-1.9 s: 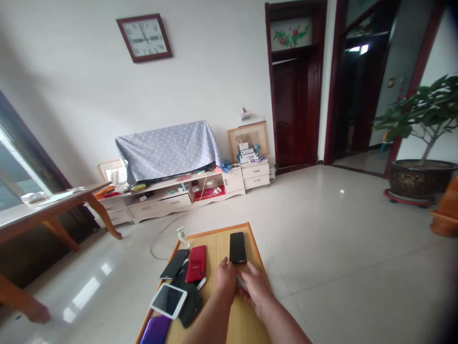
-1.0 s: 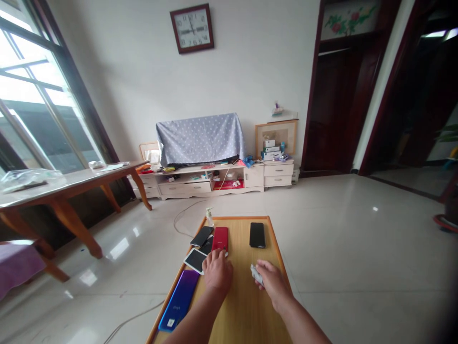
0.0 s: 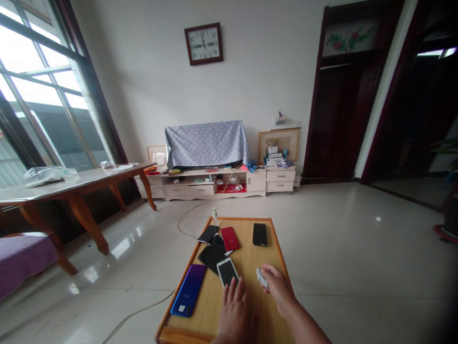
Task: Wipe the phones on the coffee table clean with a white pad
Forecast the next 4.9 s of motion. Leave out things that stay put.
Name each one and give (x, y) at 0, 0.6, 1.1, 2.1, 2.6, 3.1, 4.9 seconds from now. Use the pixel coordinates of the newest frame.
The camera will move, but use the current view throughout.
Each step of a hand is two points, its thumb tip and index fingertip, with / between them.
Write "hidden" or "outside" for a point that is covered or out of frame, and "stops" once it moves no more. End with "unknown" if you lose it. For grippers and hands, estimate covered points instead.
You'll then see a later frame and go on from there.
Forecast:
white cleaning pad: (262, 275) (265, 284) (265, 283) (264, 278) (274, 264) hidden hidden
white phone with black screen: (228, 274) (245, 283) (244, 285) (245, 281) hidden hidden hidden
left hand: (256, 313)/(249, 286) (247, 314)/(257, 302) (243, 279)/(240, 265) (240, 263)/(240, 258) (270, 241)/(257, 231) (275, 240)/(265, 234) (257, 261)/(254, 254)

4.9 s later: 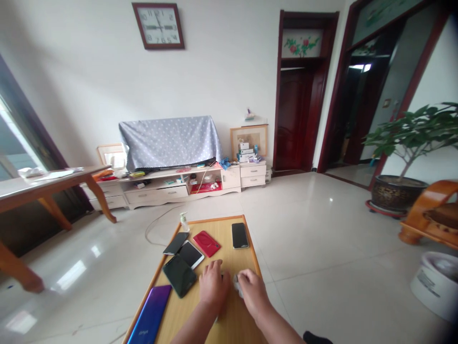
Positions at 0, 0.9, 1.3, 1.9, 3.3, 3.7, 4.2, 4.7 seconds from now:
white cleaning pad: hidden (219, 324) (218, 333) hidden hidden outside outside outside
left hand: (224, 271)/(222, 262) outside/(200, 327) outside outside outside outside outside outside/(184, 341)

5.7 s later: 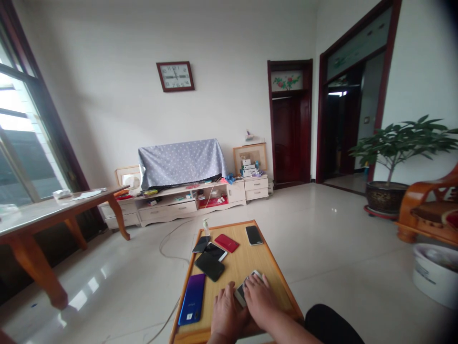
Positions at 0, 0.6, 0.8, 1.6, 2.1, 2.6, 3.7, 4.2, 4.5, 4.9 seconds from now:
white cleaning pad: (249, 280) (253, 285) (255, 287) hidden hidden (251, 283) hidden (237, 289) (242, 282) (249, 274)
right hand: (246, 287)/(242, 281) (245, 302)/(237, 295) (254, 292)/(250, 288) (245, 301)/(241, 297) (244, 297)/(242, 295) (244, 294)/(243, 289) (242, 286)/(237, 282) (238, 295)/(232, 289) (243, 285)/(240, 280) (247, 282)/(244, 276)

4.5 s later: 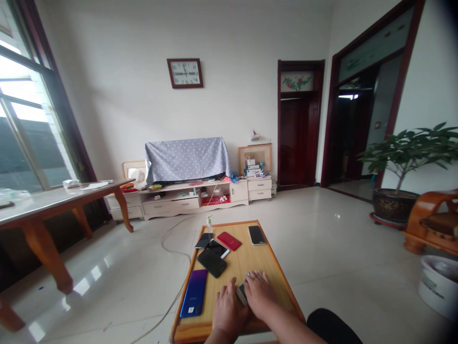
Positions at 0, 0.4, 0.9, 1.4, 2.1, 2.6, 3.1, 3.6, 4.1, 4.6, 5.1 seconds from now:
white cleaning pad: (246, 280) (253, 272) (254, 278) (256, 278) hidden hidden hidden hidden hidden (240, 285) (237, 285)
white phone with black screen: (248, 290) (248, 288) (249, 287) (249, 287) (253, 285) (253, 282) (251, 281) stops
left hand: (245, 304)/(235, 280) (244, 304)/(235, 280) (244, 304)/(236, 282) (246, 303)/(238, 284) (248, 302)/(242, 289) (245, 300)/(241, 286) (243, 298)/(238, 281) (241, 300)/(239, 282) (241, 300)/(237, 282) (241, 301)/(236, 281) (238, 298)/(229, 274)
right hand: (246, 282)/(243, 277) (251, 280)/(248, 274) (251, 285)/(248, 281) (254, 289)/(251, 283) (252, 300)/(247, 290) (253, 293)/(251, 285) (252, 292)/(249, 284) (248, 297)/(247, 288) (242, 295)/(239, 287) (240, 296)/(233, 286) (239, 292)/(233, 286)

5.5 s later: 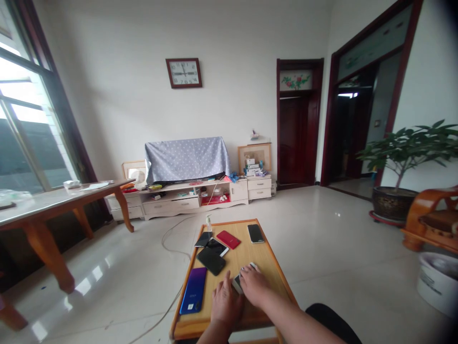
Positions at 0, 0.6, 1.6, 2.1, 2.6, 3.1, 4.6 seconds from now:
white cleaning pad: (243, 274) (242, 273) (247, 278) (250, 280) (253, 279) (254, 279) (233, 278)
right hand: (242, 276)/(239, 274) (241, 277)/(236, 277) (245, 284)/(241, 280) (249, 286)/(245, 282) (251, 284)/(248, 283) (252, 282)/(249, 282) (235, 283)/(230, 278)

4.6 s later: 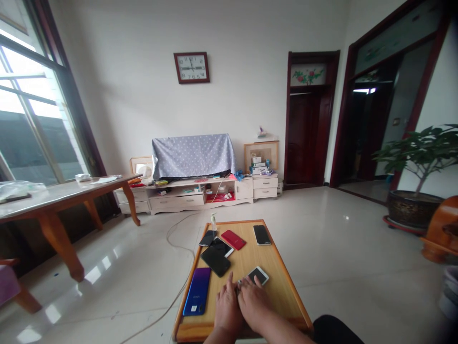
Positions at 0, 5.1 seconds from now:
left hand: (240, 298)/(230, 274) (237, 289)/(236, 274)
right hand: (241, 290)/(236, 283) (247, 280)/(240, 275)

